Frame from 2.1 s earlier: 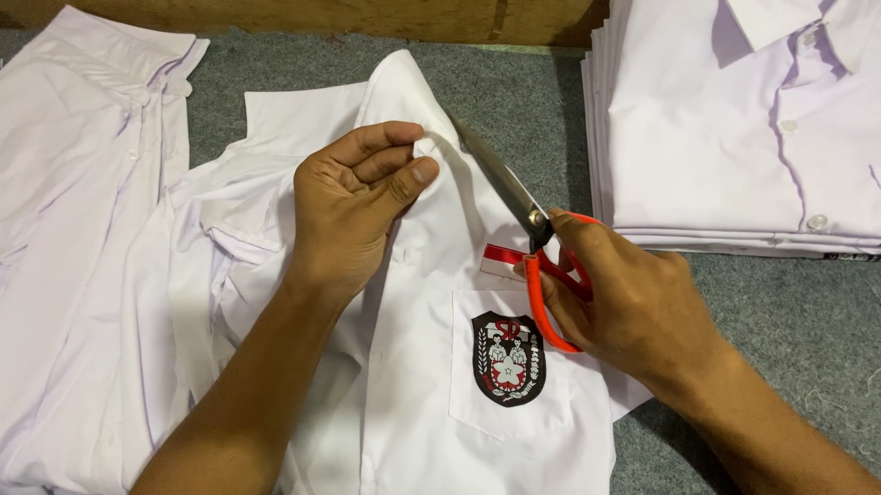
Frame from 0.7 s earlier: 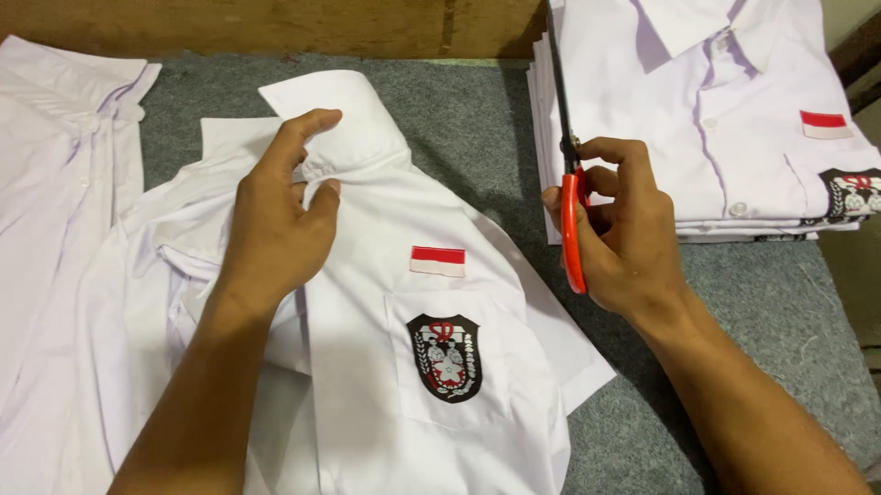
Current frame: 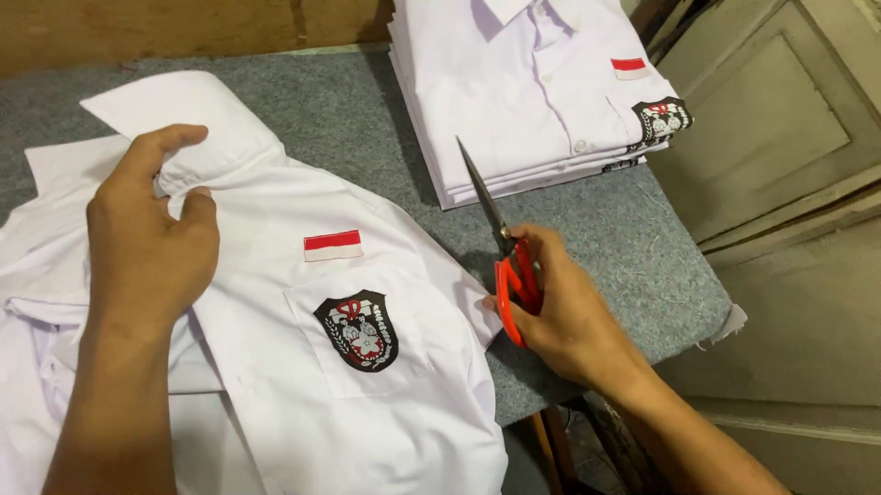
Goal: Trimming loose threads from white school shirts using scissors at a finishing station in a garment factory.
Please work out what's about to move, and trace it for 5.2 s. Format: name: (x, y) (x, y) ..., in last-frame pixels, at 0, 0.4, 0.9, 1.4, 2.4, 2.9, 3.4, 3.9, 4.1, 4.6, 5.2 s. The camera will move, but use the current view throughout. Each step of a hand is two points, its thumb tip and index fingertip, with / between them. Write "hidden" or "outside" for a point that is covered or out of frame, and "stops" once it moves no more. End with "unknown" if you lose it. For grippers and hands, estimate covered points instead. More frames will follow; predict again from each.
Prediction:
red-handled scissors: (505, 246) (594, 96) (610, 113) (625, 235) (635, 233) (637, 229) (634, 235) (634, 304) (637, 304) (620, 321) (614, 325)
unbuttoned white school shirt with crest: (262, 337) (243, 338) (269, 331) (262, 336) (267, 333) (259, 331) (260, 333) (255, 328) (255, 329) (258, 330) (253, 336)
left hand: (188, 201)/(205, 141) (166, 200)/(182, 134) (207, 182)/(142, 104) (445, 337)/(455, 274) (516, 263)/(503, 266) (493, 259)/(519, 249) (501, 266)/(530, 234) (520, 310)/(547, 247) (518, 316)/(548, 245) (520, 288)/(514, 286) (513, 289)/(522, 277)
right hand: (489, 306)/(512, 238) (595, 174)/(606, 81) (601, 158)/(619, 101) (618, 264)/(634, 220) (627, 257)/(651, 218) (628, 255)/(650, 214) (626, 269)/(638, 223) (648, 343)/(636, 296) (658, 343)/(641, 301) (641, 355)/(635, 315) (628, 360)/(624, 321)

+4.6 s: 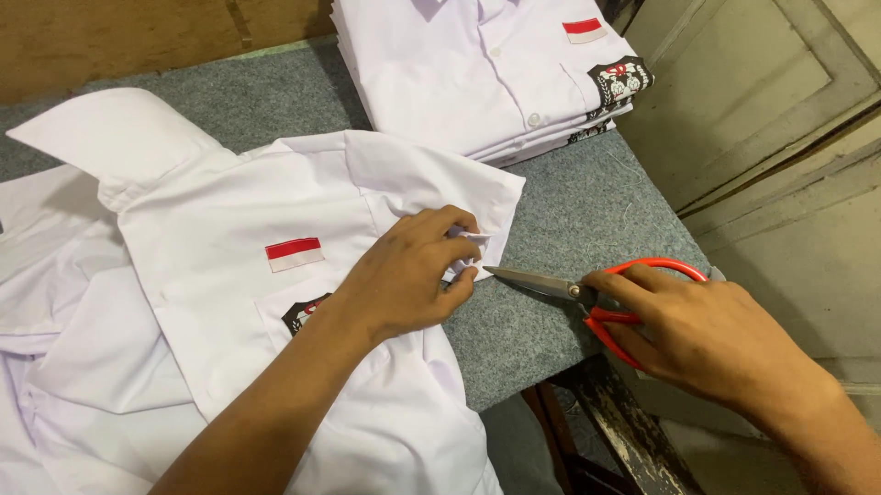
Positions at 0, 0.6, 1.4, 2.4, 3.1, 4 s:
red-handled scissors: (580, 293) (575, 297) (566, 298) (663, 256) (562, 219) (545, 170)
unbuttoned white school shirt with crest: (213, 344) (210, 350) (210, 342) (222, 370) (222, 370) (267, 395)
left hand: (473, 272)/(470, 270) (469, 273)/(478, 260) (468, 262)/(468, 265) (700, 457)/(725, 443) outside outside
right hand: (602, 324)/(593, 285) (590, 330)/(585, 292) (588, 334)/(574, 291) (666, 278)/(661, 250) (519, 286)/(557, 215) (527, 224)/(553, 167)

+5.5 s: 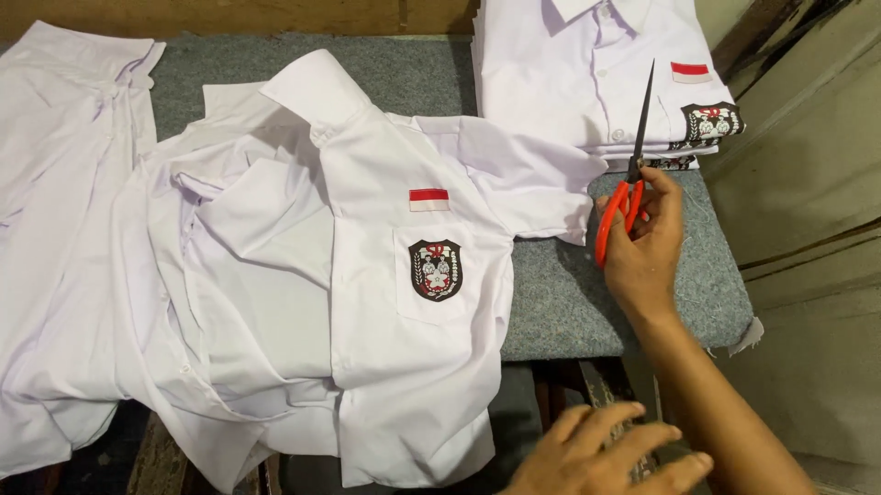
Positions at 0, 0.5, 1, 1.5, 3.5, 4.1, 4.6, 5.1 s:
red-handled scissors: (635, 170) (639, 172) (637, 172) (649, 171) (687, 145) (635, 145) (654, 204) (672, 259)
unbuttoned white school shirt with crest: (347, 275) (347, 275) (347, 275) (347, 275) (414, 188) (398, 163) (383, 150) (364, 160)
left hand: (669, 470)/(696, 445) (498, 299)/(495, 289) (629, 392)/(656, 371) (487, 432)/(515, 422) (285, 101)/(243, 51) (218, 125)/(202, 101) (308, 280)/(305, 202) (325, 323)/(324, 312)
right hand: (609, 201)/(637, 169) (610, 194)/(649, 168) (616, 203)/(641, 170) (621, 199)/(654, 170) (640, 207)/(670, 158) (621, 186)/(640, 142) (639, 215)/(635, 217) (668, 229)/(662, 239)

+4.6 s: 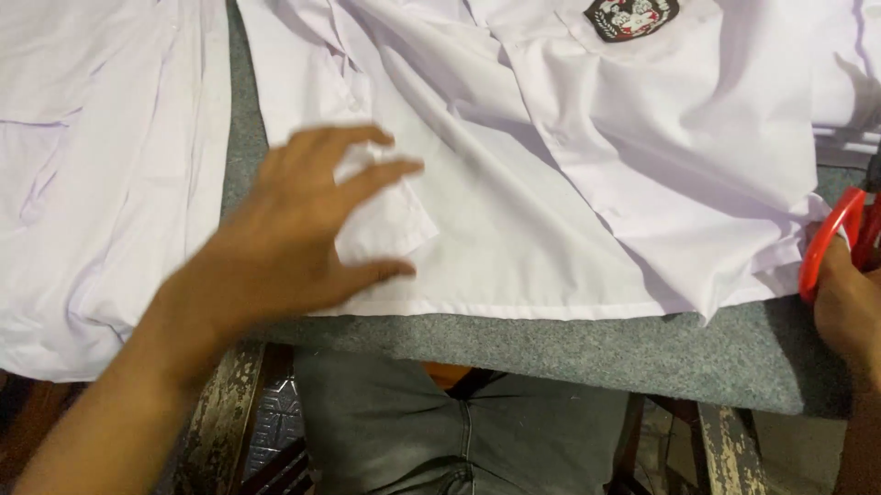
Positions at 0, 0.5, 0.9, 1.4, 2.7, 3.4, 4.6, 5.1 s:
red-handled scissors: (860, 213) (869, 296) (578, 342) (556, 346) (536, 344) (537, 343) (571, 334) (589, 316)
unbuttoned white school shirt with crest: (516, 89) (505, 106) (510, 107) (515, 122) (516, 123) (517, 119) (513, 122) (523, 117)
left hand: (404, 261)/(413, 156) (417, 314)/(417, 301) (420, 305)/(421, 301) (421, 307)/(420, 308) (426, 302)/(423, 305) (420, 300)/(420, 308) (403, 323)/(419, 326) (205, 366)/(179, 383)
right hand: (829, 224)/(817, 224) (879, 256)/(860, 264) (605, 378)/(594, 318) (575, 372)/(561, 321) (553, 385)/(543, 316) (555, 381)/(542, 314) (579, 381)/(570, 312) (593, 363)/(594, 301)

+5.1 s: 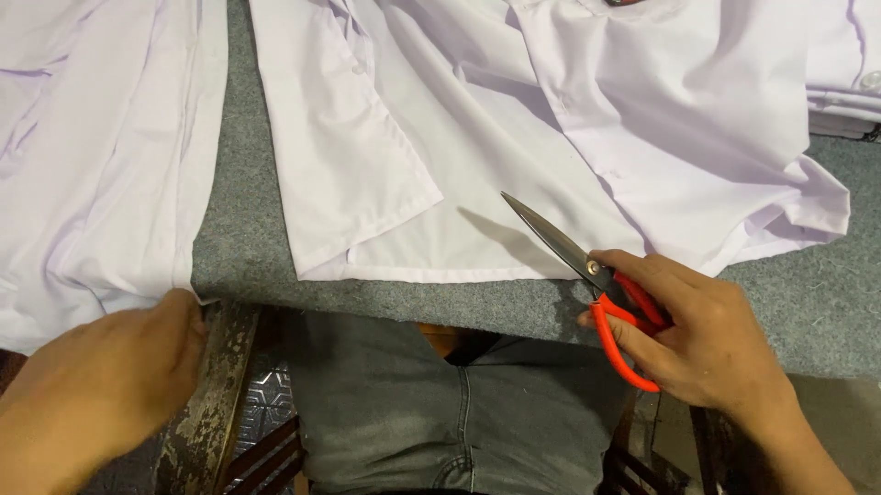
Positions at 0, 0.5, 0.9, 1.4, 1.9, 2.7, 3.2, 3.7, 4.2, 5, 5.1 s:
red-handled scissors: (597, 274) (594, 274) (595, 273) (591, 275) (590, 274) (589, 274) (588, 274) (586, 275) (586, 275) (430, 180) (428, 194)
unbuttoned white school shirt with crest: (534, 71) (534, 71) (527, 57) (520, 59) (518, 61) (513, 59) (519, 61) (519, 58) (519, 58) (507, 25) (491, 19)
left hand: (200, 326)/(172, 345) (231, 308)/(193, 326) (377, 208)/(364, 206) (280, 176)/(288, 156) (276, 175)/(295, 175) (273, 176)/(294, 161) (393, 243)/(397, 247) (334, 422)/(324, 429) (411, 333)/(414, 268) (319, 147)/(335, 157) (306, 153)/(331, 154)
right hand: (601, 320)/(602, 259) (607, 318)/(601, 259) (606, 319)/(600, 261) (602, 318)/(592, 263) (602, 319)/(591, 263) (603, 318)/(591, 264) (602, 320)/(589, 266) (602, 322)/(589, 265) (601, 318)/(590, 264) (440, 222)/(431, 160) (437, 234)/(429, 165)

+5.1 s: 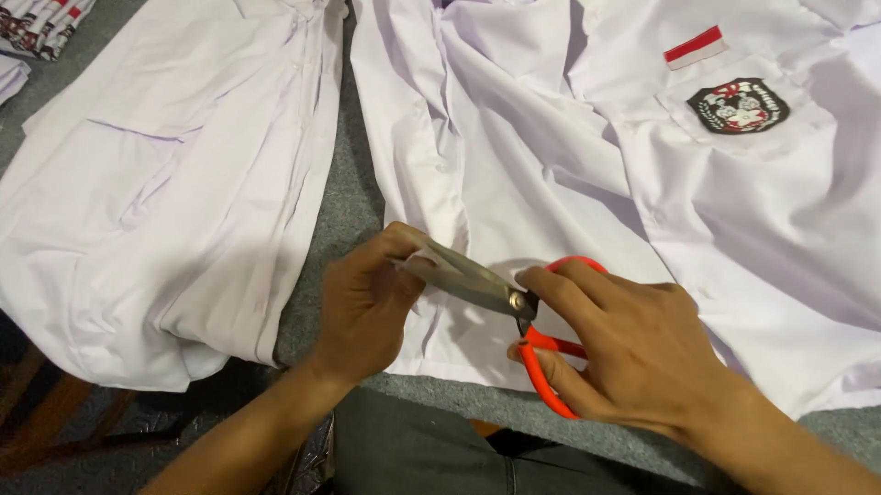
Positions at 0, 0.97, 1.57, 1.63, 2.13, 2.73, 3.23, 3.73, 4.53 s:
red-handled scissors: (522, 304) (518, 319) (519, 327) (518, 328) (521, 335) (519, 335) (573, 310) outside (816, 433)
unbuttoned white school shirt with crest: (613, 158) (582, 151) (582, 153) (582, 153) (582, 154) (584, 154) (591, 158) (639, 157) (668, 170)
left hand: (420, 265)/(439, 263) (429, 276)/(428, 279) (437, 278)/(432, 281) (441, 280)/(431, 281) (438, 279)/(427, 291) (444, 278)/(444, 286) (439, 279)/(455, 276) (562, 341)/(592, 304) (739, 287)/(733, 296)
right hand: (527, 346)/(527, 276) (530, 330)/(510, 280) (523, 345)/(510, 285) (522, 346)/(509, 285) (522, 352)/(520, 296) (525, 350)/(517, 296) (551, 325)/(572, 271) outside (817, 474)/(841, 409)

